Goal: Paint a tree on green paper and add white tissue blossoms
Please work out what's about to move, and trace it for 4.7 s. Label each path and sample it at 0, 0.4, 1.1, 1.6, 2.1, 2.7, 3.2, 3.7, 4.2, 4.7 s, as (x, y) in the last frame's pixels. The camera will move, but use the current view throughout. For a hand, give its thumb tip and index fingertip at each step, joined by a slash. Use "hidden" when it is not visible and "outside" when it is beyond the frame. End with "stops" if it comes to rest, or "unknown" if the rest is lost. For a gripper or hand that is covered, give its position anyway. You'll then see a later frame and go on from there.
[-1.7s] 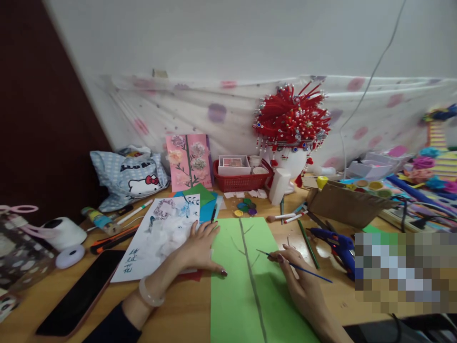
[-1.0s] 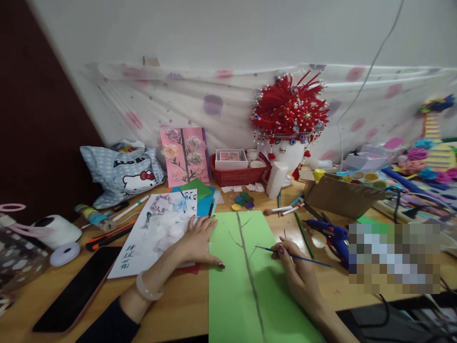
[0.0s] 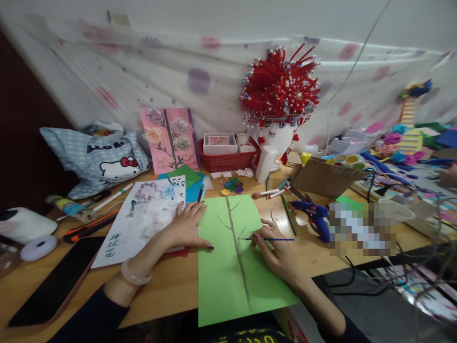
thin blue paintbrush: (268, 239) (266, 241) (273, 235) (288, 208) (258, 170) (257, 172) (261, 225) (271, 243) (257, 240) (249, 240)
right hand: (257, 236)/(255, 246) (254, 238)/(252, 247) (263, 230)/(260, 240) (274, 203)/(268, 210) (247, 173)/(248, 179) (246, 172)/(248, 179) (256, 221)/(253, 233) (256, 242)/(253, 253) (244, 239)/(240, 247) (235, 240)/(234, 248)

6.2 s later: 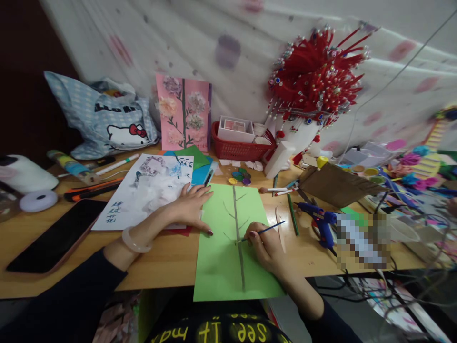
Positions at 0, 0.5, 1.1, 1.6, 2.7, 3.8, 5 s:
right hand: (251, 230)/(247, 241) (247, 230)/(244, 239) (247, 230)/(245, 241) (246, 231)/(244, 240) (249, 232)/(249, 243) (240, 233)/(236, 238) (243, 231)/(237, 237)

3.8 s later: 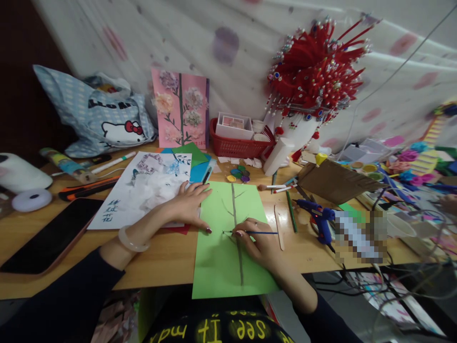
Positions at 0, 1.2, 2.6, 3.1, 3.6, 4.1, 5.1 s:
thin blue paintbrush: (252, 232) (251, 231) (257, 226) (268, 226) (275, 212) (266, 161) (268, 165)
right hand: (238, 231)/(234, 235) (241, 229)/(235, 235) (247, 227)/(246, 240) (258, 226)/(250, 238) (267, 208)/(259, 219) (256, 161)/(254, 168) (258, 164)/(256, 173)

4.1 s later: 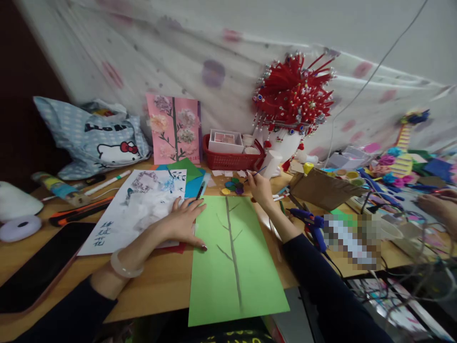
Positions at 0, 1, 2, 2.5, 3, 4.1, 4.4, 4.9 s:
thin blue paintbrush: (257, 173) (259, 176) (289, 244) (281, 251) (275, 263) (283, 254) (287, 257) (284, 259)
right hand: (247, 173)/(246, 180) (249, 176)/(249, 185) (271, 236)/(271, 237) (259, 251)/(257, 262) (255, 263)/(255, 276) (263, 251)/(264, 262) stops

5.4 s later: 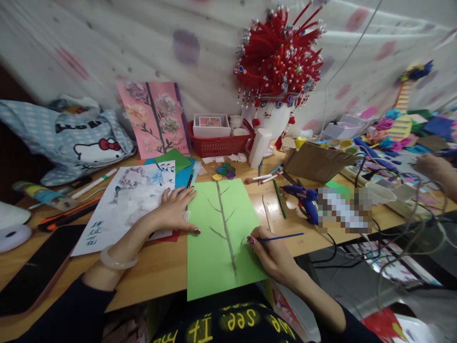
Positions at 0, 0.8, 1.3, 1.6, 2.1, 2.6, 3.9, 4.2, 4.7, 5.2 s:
thin blue paintbrush: (273, 238) (268, 244) (266, 244) (268, 241) (272, 235) (268, 233) (274, 230) (272, 230) (269, 231) (274, 226)
right hand: (252, 238)/(253, 248) (246, 247)/(250, 258) (246, 246)/(251, 256) (249, 243)/(253, 253) (253, 236)/(255, 245) (248, 238)/(251, 248) (252, 231)/(255, 241) (253, 233)/(251, 239) (253, 233)/(252, 238) (258, 227)/(257, 231)

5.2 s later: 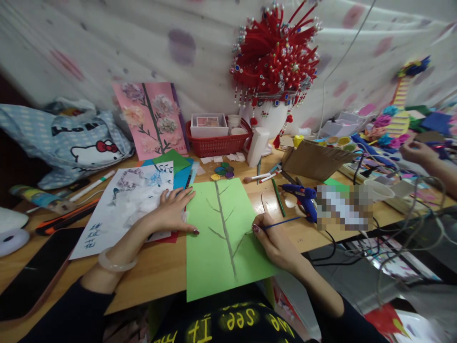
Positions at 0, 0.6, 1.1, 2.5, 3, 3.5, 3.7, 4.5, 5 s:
thin blue paintbrush: (273, 225) (280, 216) (359, 224) hidden hidden hidden hidden hidden hidden
blue hot glue gun: (304, 192) (304, 192) (304, 192) (304, 192) (304, 192) (304, 192) (304, 192) (303, 193) (334, 188)
left hand: (197, 233)/(196, 194) (196, 232)/(197, 194) (197, 233)/(197, 194) (195, 237)/(197, 196) (189, 198)/(192, 193) stops
right hand: (256, 226)/(256, 231) (264, 215)/(264, 219) (318, 203)/(312, 206) (267, 173)/(265, 173) (263, 165)/(260, 165) (256, 165)/(255, 169) (263, 159)/(264, 167) (299, 201)/(300, 201) (324, 195)/(325, 206)

